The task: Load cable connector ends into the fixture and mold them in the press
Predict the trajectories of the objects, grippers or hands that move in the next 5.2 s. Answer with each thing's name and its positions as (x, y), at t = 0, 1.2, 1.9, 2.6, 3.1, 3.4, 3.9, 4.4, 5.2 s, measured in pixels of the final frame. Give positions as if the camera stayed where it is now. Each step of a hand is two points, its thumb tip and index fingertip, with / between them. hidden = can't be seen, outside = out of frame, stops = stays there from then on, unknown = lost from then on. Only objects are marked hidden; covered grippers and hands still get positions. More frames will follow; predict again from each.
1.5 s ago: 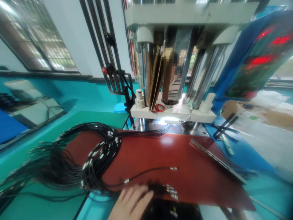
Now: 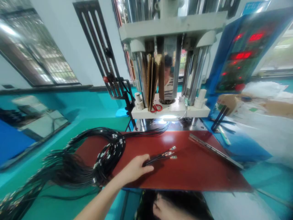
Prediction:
bunch of black cables with metal connectors: (155, 159) (171, 150) (179, 150) (182, 155) (181, 154) (183, 159) (183, 162) (179, 156) (179, 158)
long metal fixture bar: (215, 152) (215, 152) (215, 152) (215, 152) (208, 150) (192, 147) (187, 146) (188, 146) (184, 147)
left hand: (153, 168)/(150, 167) (183, 147)/(181, 154) (191, 145)/(191, 149) (194, 153)/(192, 155) (191, 154)/(186, 155) (193, 160)/(188, 163) (190, 163)/(192, 168) (188, 154)/(184, 156) (185, 155)/(184, 158)
right hand: (158, 211)/(154, 210) (186, 135)/(179, 134) (189, 132)/(182, 130) (193, 135)/(187, 133) (220, 167)/(218, 167) (197, 153)/(193, 154) (192, 153)/(187, 151) (194, 153)/(191, 149) (190, 155)/(186, 150)

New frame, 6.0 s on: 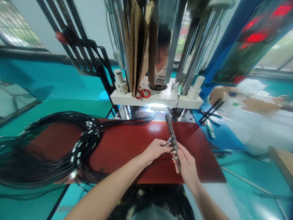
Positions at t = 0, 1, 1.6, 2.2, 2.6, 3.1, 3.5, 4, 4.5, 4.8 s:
bunch of black cables with metal connectors: (163, 147) (160, 148) (160, 149) (159, 149) (156, 148) (157, 148) (158, 151) (157, 149) stops
long metal fixture bar: (173, 142) (173, 142) (169, 143) (170, 143) (170, 144) (170, 144) (169, 144) stops
left hand: (173, 150)/(171, 152) (170, 141)/(167, 145) (169, 144)/(165, 147) (167, 140)/(163, 144) (160, 131)/(159, 138) (161, 135)/(158, 139) (164, 136)/(161, 141) (157, 131)/(157, 135) (161, 134)/(158, 140) (161, 134)/(158, 140)
right hand: (178, 149)/(175, 142) (177, 148)/(175, 142) (173, 149)/(171, 142) (175, 149)/(173, 143) (175, 149)/(173, 143) (175, 150)/(173, 143) (174, 151)/(172, 143) (174, 149)/(172, 143) (174, 150)/(172, 144) (172, 151)/(171, 144)

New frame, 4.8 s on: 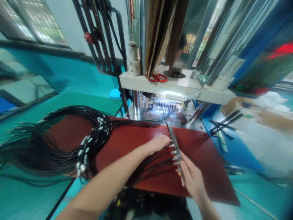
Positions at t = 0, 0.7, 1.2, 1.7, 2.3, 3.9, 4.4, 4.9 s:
long metal fixture bar: (176, 152) (176, 154) (178, 154) (177, 154) (176, 154) (171, 138) stops
bunch of black cables with molded ends: (157, 122) (157, 122) (157, 122) (157, 122) (157, 122) (160, 119) (160, 118) (169, 126)
left hand: (170, 140)/(167, 146) (170, 151)/(170, 154) (168, 137)/(165, 143) (169, 136)/(166, 141) (168, 137)/(166, 141) (160, 126)/(159, 122) (160, 125)/(160, 120) (170, 135)/(170, 135)

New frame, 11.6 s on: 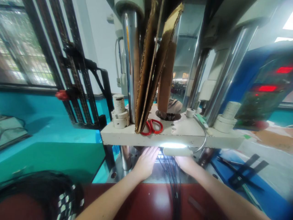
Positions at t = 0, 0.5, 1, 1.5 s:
left hand: (152, 161)/(160, 151) (152, 157)/(161, 152) (174, 158)/(175, 150) (174, 158)/(174, 150)
right hand: (176, 155)/(172, 155) (179, 160)/(173, 154) stops

